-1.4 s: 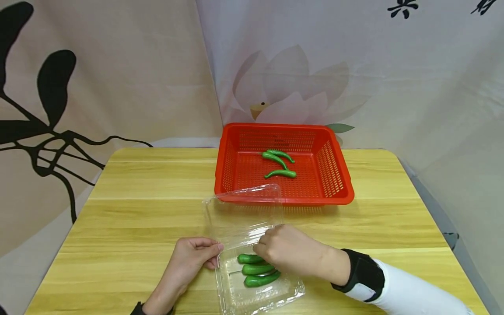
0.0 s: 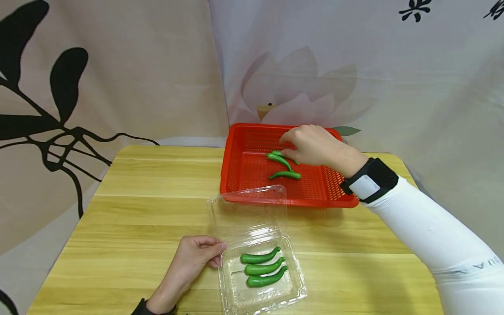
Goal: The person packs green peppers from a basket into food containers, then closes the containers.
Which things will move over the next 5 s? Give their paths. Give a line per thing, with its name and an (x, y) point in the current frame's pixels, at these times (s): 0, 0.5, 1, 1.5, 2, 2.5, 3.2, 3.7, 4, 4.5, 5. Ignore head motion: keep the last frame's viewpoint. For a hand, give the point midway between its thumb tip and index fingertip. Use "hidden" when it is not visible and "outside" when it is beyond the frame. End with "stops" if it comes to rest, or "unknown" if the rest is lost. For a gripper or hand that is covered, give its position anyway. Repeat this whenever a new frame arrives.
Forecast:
green pepper: (286, 174) (286, 174) (286, 174) (284, 173) (287, 187) (284, 179) (283, 166) (289, 155) (288, 155) (285, 167) (281, 191)
right hand: (279, 152) (285, 163) (289, 174) (290, 175) (287, 181) (284, 184) (284, 170) (289, 162) (286, 162) (281, 174) (274, 197)

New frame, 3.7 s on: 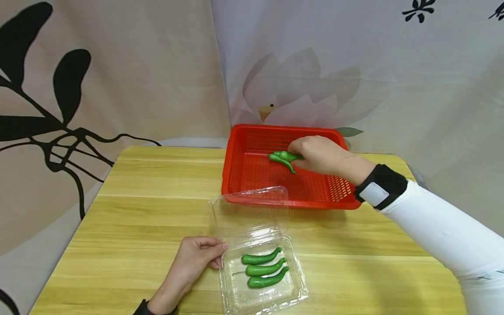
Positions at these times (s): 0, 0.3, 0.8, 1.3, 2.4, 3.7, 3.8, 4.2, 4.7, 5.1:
green pepper: (291, 157) (291, 157) (287, 168) (282, 192) (262, 273) (263, 298) (262, 295) (265, 294) (271, 292) (271, 292)
right hand: (291, 163) (288, 164) (283, 175) (276, 199) (263, 276) (268, 298) (268, 297) (267, 288) (259, 262) (263, 211)

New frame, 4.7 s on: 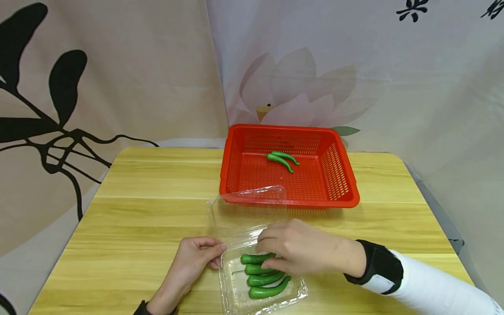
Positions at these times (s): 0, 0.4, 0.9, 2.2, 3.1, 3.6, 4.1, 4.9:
pair of green peppers: (283, 158) (283, 158) (283, 158) (283, 158) (275, 158) (274, 158) (276, 146) (275, 148)
right hand: (257, 261) (260, 210) (264, 161) (272, 156) (277, 165) (279, 164) (281, 153) (281, 154)

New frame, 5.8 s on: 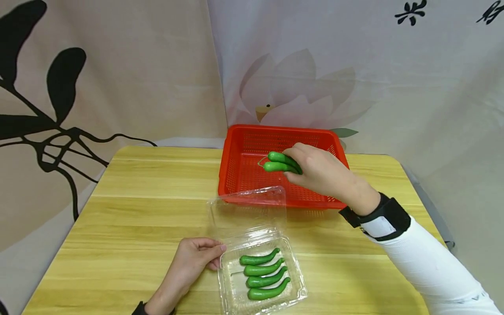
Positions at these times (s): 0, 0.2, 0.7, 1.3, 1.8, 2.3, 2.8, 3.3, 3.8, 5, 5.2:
clear plastic clamshell container: (254, 255) (255, 255) (254, 255) (255, 255) (255, 255) (255, 255) (255, 255) (256, 255) (256, 254) (267, 248) (269, 247)
pair of green peppers: (283, 163) (281, 172) (277, 212) (266, 264) (267, 275) (267, 276) (270, 279) (294, 274) stops
right hand: (283, 167) (279, 177) (271, 214) (263, 262) (266, 277) (268, 281) (264, 275) (272, 238) (287, 205) (299, 194) (302, 195)

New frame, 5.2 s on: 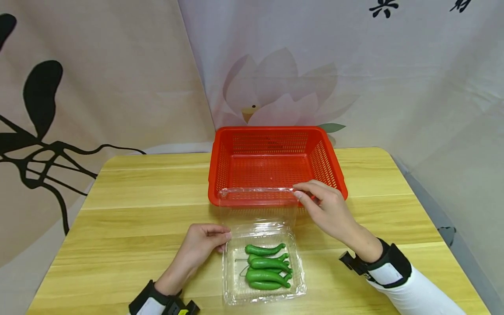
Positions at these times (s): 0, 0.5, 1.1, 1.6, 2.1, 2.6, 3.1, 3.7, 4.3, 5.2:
clear plastic clamshell container: (261, 248) (266, 246) (270, 249) (271, 255) (271, 259) (271, 258) (271, 258) (271, 256) stops
left hand: (228, 233) (232, 230) (235, 229) (233, 230) (222, 234) (227, 255) (232, 267) (234, 269) stops
right hand: (291, 193) (299, 200) (305, 211) (310, 228) (311, 254) (311, 272) (310, 280) (306, 283) (311, 263) (308, 270)

